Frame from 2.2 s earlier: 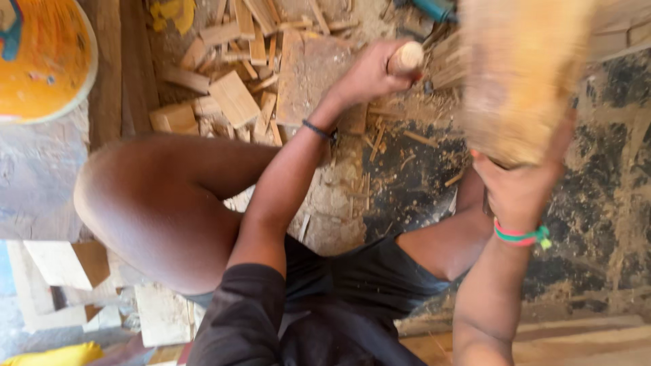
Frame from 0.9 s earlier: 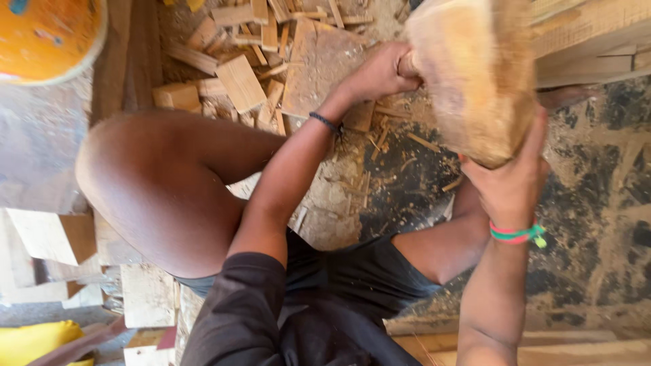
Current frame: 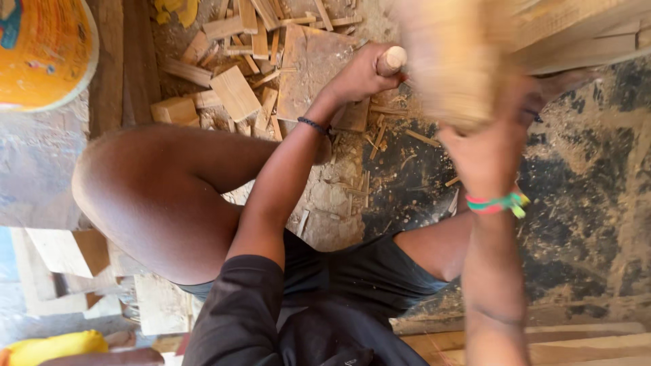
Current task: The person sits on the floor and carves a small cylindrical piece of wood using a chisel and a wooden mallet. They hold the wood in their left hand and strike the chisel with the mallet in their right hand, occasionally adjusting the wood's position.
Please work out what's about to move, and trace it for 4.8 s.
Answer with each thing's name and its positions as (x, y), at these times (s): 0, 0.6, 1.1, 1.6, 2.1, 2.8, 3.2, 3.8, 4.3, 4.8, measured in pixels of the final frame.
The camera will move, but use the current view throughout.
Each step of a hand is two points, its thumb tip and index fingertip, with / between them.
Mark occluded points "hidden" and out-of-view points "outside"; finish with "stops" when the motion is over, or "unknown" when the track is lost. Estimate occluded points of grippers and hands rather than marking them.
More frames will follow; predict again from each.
wooden mallet: (453, 66) (412, 55) (490, 73) (506, 139) (506, 146) (490, 135) (483, 123) (498, 119) (600, 133) (433, 70)
chisel with round wooden handle: (391, 61) (382, 71) (376, 79) (410, 47) (406, 52) (387, 18) (428, 77) (403, 19) (409, 45) (394, 52)
left hand: (398, 82)/(398, 70) (386, 87)/(387, 72) (391, 97)/(385, 87) (438, 82)/(420, 54) (426, 66)/(412, 48) (410, 44)/(405, 33) (437, 87)/(436, 69) (418, 34)/(412, 13) (423, 59)/(415, 37) (406, 74)/(405, 53)
right hand: (446, 127)/(508, 71) (434, 121)/(489, 56) (454, 137)/(527, 101) (439, 169)/(475, 157) (437, 175)/(461, 167) (429, 172)/(446, 171) (423, 167)/(456, 156) (430, 167)/(471, 154) (543, 134)/(624, 121) (455, 126)/(519, 68)

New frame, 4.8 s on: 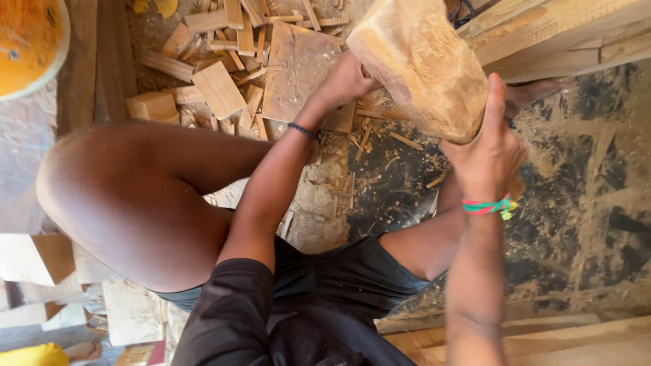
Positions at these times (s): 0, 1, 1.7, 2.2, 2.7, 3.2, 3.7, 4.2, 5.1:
wooden mallet: (427, 76) (501, 131) (410, 141) (418, 124) (418, 124) (418, 124) (418, 124) (404, 131) (405, 132)
chisel with round wooden handle: (384, 58) (360, 69) (378, 56) (389, 66) (396, 72) (389, 73) (386, 69) (378, 60) (371, 53)
left hand: (395, 80)/(393, 60) (375, 89)/(372, 80) (409, 64)/(391, 54) (414, 73)/(397, 54) (417, 77)/(399, 60) (409, 80)/(394, 63) (406, 76)/(393, 56) (393, 71)/(381, 54) (391, 65)/(378, 55)
right hand: (442, 130)/(504, 77) (435, 176)/(456, 172) (386, 164)/(417, 158) (347, 105)/(361, 95) (333, 97)/(341, 89) (336, 96)/(342, 89) (350, 92)/(354, 87) (411, 141)/(419, 143) (400, 147)/(406, 145)

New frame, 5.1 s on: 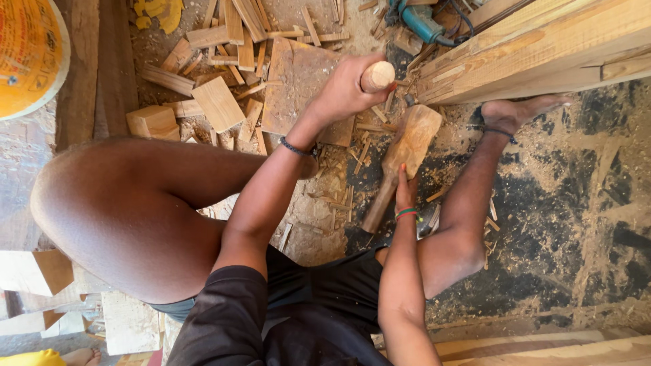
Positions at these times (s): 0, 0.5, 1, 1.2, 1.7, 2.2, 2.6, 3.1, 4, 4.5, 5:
wooden mallet: (408, 150) (409, 153) (407, 153) (444, 154) (579, 195) (611, 169) (432, 88) (426, 93) (406, 86) (386, 79) (444, 104)
chisel with round wooden handle: (376, 78) (383, 81) (398, 85) (390, 68) (381, 67) (386, 67) hidden hidden hidden hidden (342, 84)
left hand: (396, 91)/(383, 80) (397, 94)/(384, 83) (408, 94)/(401, 83) (406, 84)/(399, 73) (398, 82)/(387, 69) (400, 80)/(391, 70) (393, 83)/(393, 71) (391, 90)/(388, 72) (378, 91)/(374, 89) (371, 93)/(372, 81) (360, 95)/(353, 90)
right hand: (403, 164)/(409, 162) (386, 170)/(391, 163) (385, 175)/(392, 170) (409, 173)/(424, 168) (524, 178)/(588, 187) (567, 147)/outside (433, 145)/(502, 109) (430, 154)/(492, 110) (429, 146)/(483, 99) (426, 141)/(460, 82) (419, 156)/(469, 130)

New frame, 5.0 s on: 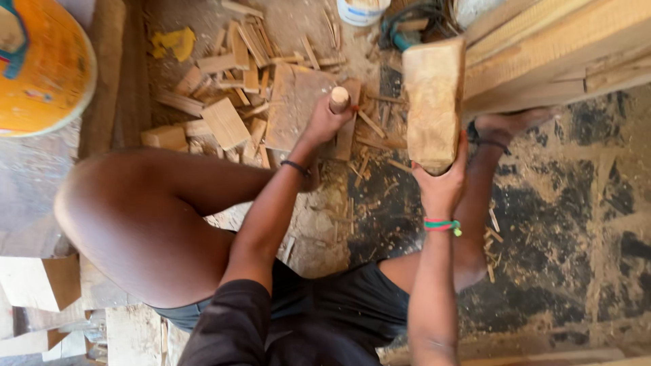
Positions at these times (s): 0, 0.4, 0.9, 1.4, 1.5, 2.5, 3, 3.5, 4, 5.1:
wooden mallet: (433, 110) (421, 158) (428, 172) (426, 163) stops
chisel with round wooden handle: (339, 100) (329, 86) (333, 92) (339, 103) (336, 107) (331, 97) (349, 108) (353, 112) (355, 114) (361, 102)
thin pale wood strip: hidden hidden (412, 158) (412, 158) (412, 158) (415, 126) (429, 163) (430, 177) (485, 253) hidden
thin pale wood strip: (371, 123) (371, 123) (371, 123) (371, 123) (371, 123) (371, 123) (371, 123) (371, 123) hidden (399, 148)
left hand: (356, 109)/(350, 105) (354, 90)/(347, 91) (361, 95)/(346, 95) (366, 109)/(352, 110) (368, 115)/(356, 115) (364, 99)/(350, 100) (384, 112)/(367, 110) (389, 116)/(371, 115) (385, 115)/(369, 115) (392, 105)/(374, 106)
right hand: (414, 160)/(459, 132) (398, 188)/(415, 178) (421, 187)/(434, 186) (427, 182)/(429, 181) (422, 182)/(423, 180) (395, 140)/(396, 137) (412, 165)/(410, 160) (411, 177)/(412, 172) (494, 245)/(503, 255) (391, 159)/(386, 155)

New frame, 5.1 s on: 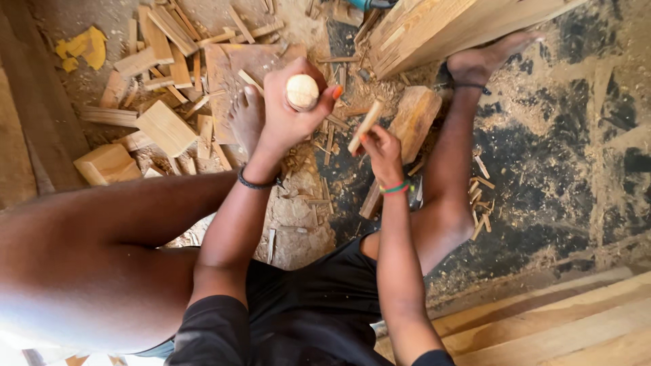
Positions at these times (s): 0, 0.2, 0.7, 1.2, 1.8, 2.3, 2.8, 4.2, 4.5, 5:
chisel with round wooden handle: (301, 93) (308, 104) (277, 90) (177, 63) (191, 48) (245, 78) (267, 95) (287, 95) (237, 70) (216, 49)
thin pale wood strip: (365, 126) (377, 147) (502, 183) hidden hidden (473, 184) stops
thin tan wood strip: hidden hidden hidden hidden (310, 105) (370, 159) (379, 173) (364, 161) (317, 110) (291, 86)
left hand: (338, 89)/(318, 94) (344, 100)/(324, 103) (319, 83)/(296, 88) (223, 36)/(205, 45) (232, 26)/(218, 38) (293, 67)/(274, 74) (319, 89)/(294, 93) (330, 91)/(307, 96) (291, 58)/(271, 65) (259, 32)/(244, 40)
right hand: (362, 135)/(358, 130) (373, 153)/(367, 143) (489, 192)/(496, 193) (339, 91)/(342, 81) (310, 114)/(310, 115) (359, 174)/(359, 170) (366, 190)/(368, 188) (343, 164)/(347, 161) (308, 116)/(315, 116) (284, 90)/(295, 87)

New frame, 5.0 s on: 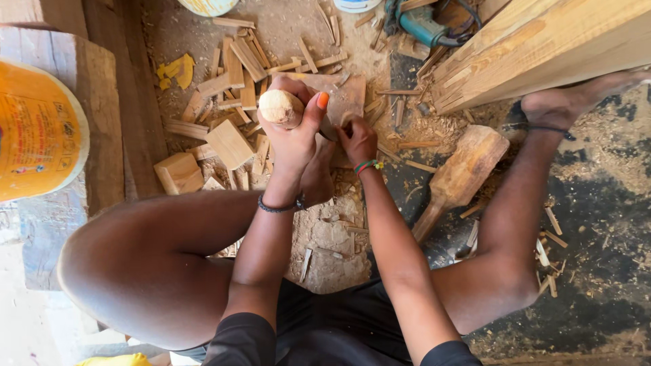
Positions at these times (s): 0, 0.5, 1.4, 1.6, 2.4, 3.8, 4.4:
chisel with round wooden handle: (283, 110) (279, 110) (301, 126) (300, 128) (291, 130) (348, 105) (374, 93)
thin tan wood strip: (344, 125) (336, 125) (361, 133) (355, 140) (357, 132) hidden hidden
left hand: (325, 98)/(309, 103) (321, 97)/(306, 103) (345, 120)/(327, 125) (345, 121)/(327, 126) (335, 120)/(317, 126) (388, 110)/(363, 109) (398, 100)/(383, 90)
right hand: (337, 126)/(348, 124) (334, 127)/(342, 123) (365, 139)/(364, 128) (347, 148)/(351, 136) (347, 136)/(348, 123) (366, 141)/(367, 134) (421, 163)/(417, 157)

